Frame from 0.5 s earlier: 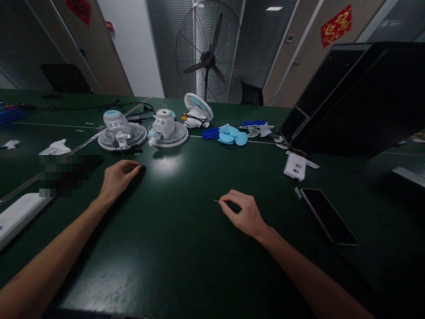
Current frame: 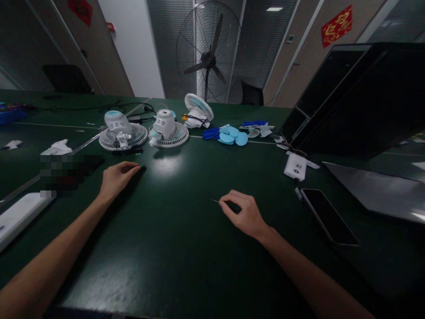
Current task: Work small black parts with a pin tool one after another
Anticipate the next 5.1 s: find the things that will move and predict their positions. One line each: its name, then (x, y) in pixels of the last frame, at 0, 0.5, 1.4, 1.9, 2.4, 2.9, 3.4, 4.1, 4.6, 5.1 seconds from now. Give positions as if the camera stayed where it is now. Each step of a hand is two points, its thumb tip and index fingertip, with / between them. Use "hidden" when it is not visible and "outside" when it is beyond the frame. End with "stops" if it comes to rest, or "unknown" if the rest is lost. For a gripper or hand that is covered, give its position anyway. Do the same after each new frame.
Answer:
small black part with green circuit board: (141, 168) (144, 170) (203, 208) (204, 208) (189, 199) (139, 166) stops
left hand: (141, 168)/(138, 167) (146, 171)/(142, 169) (208, 213)/(210, 209) (209, 214)/(210, 209) (181, 199)/(190, 196) (138, 170)/(139, 164) (130, 176)/(131, 170) (145, 169)/(143, 165) (141, 167)/(139, 164) unknown

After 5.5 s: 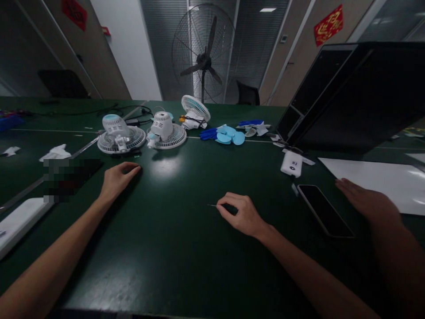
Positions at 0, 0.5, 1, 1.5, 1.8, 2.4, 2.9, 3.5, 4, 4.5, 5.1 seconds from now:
small black part with green circuit board: (136, 168) (197, 204) (199, 208) (198, 208) (199, 211) (134, 168) (133, 168) (132, 167) (130, 165) (131, 165) (133, 164)
left hand: (140, 169)/(137, 167) (196, 207)/(201, 202) (204, 213)/(208, 208) (205, 214)/(207, 210) (198, 215)/(206, 210) (136, 172)/(135, 166) (127, 175)/(122, 175) (136, 168)/(132, 167) (134, 166)/(129, 165) (133, 165)/(129, 166) (136, 164)/(129, 165)

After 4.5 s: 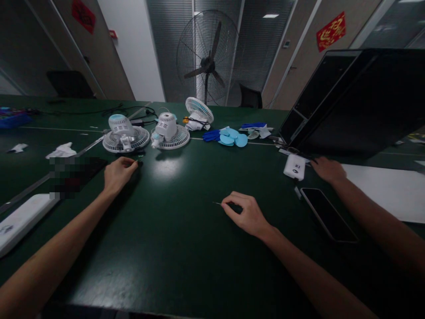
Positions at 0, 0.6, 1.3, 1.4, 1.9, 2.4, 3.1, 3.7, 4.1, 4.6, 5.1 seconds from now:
pin tool with dark handle: (226, 205) (226, 205) (224, 209) (224, 209) (219, 211) (216, 211) (221, 208) stops
small black part with green circuit board: (136, 164) (138, 163) (198, 206) (199, 207) (199, 209) (196, 208) (151, 173) (140, 170) stops
left hand: (138, 164)/(133, 164) (141, 162)/(133, 163) (201, 209)/(202, 205) (202, 211)/(203, 207) (203, 213)/(204, 209) (203, 214)/(205, 210) (153, 175)/(154, 173) (134, 174)/(132, 172) (135, 167)/(130, 164) (144, 169)/(140, 167) (142, 169)/(138, 168)
right hand: (225, 205)/(222, 207) (225, 205)/(222, 207) (223, 210)/(221, 211) (223, 211)/(221, 211) (218, 212)/(215, 212) (213, 210)/(209, 212) (220, 208)/(216, 210) stops

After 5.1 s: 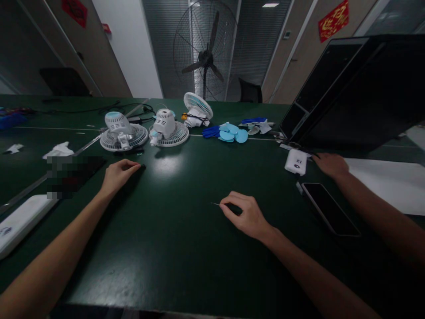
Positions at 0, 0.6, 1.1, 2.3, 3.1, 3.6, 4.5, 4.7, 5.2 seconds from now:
pin tool with dark handle: (224, 206) (224, 207) (223, 207) (216, 207) (221, 209) (219, 211) (231, 194) stops
small black part with green circuit board: (139, 167) (141, 166) (167, 179) (200, 205) (200, 207) (201, 206) (212, 209) (190, 185) (128, 166)
left hand: (140, 167)/(137, 166) (144, 170)/(143, 168) (171, 180)/(168, 179) (208, 212)/(211, 208) (208, 214)/(210, 208) (208, 213)/(211, 208) (209, 219)/(215, 218) (189, 192)/(194, 186) (133, 166)/(131, 163)
right hand: (223, 206)/(221, 207) (222, 207)/(220, 208) (223, 209)/(220, 209) (215, 208)/(212, 210) (219, 209)/(216, 210) (215, 212)/(211, 212) (227, 193)/(224, 196) stops

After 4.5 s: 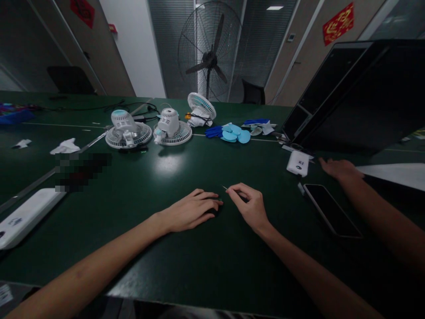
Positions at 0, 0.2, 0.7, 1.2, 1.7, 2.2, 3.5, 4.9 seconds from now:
small black part with green circuit board: (215, 206) (193, 183) (133, 162) (135, 164) (135, 164) (135, 164) (135, 164) (163, 169)
left hand: (212, 216)/(218, 215) (193, 189)/(198, 184) (138, 163)/(136, 160) (127, 163)/(127, 162) (129, 162)/(127, 161) (128, 166)/(126, 164) (132, 161)/(131, 157) (164, 172)/(164, 167)

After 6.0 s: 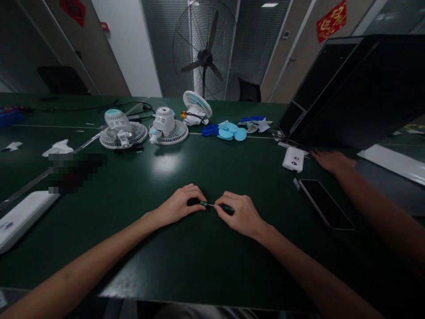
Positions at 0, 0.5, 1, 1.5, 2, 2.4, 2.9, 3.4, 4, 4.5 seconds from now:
small black part with green circuit board: (198, 203) (197, 202) (202, 204) (202, 204) (203, 203) (180, 199) (177, 195) (144, 168) (129, 163) (129, 163)
left hand: (205, 209)/(207, 205) (206, 209)/(206, 205) (193, 200)/(200, 199) (169, 174)/(175, 174) (198, 207)/(207, 212) (164, 173)/(171, 171) (184, 196)/(184, 194) (148, 172)/(146, 168) (113, 160)/(116, 153) (122, 159)/(122, 156)

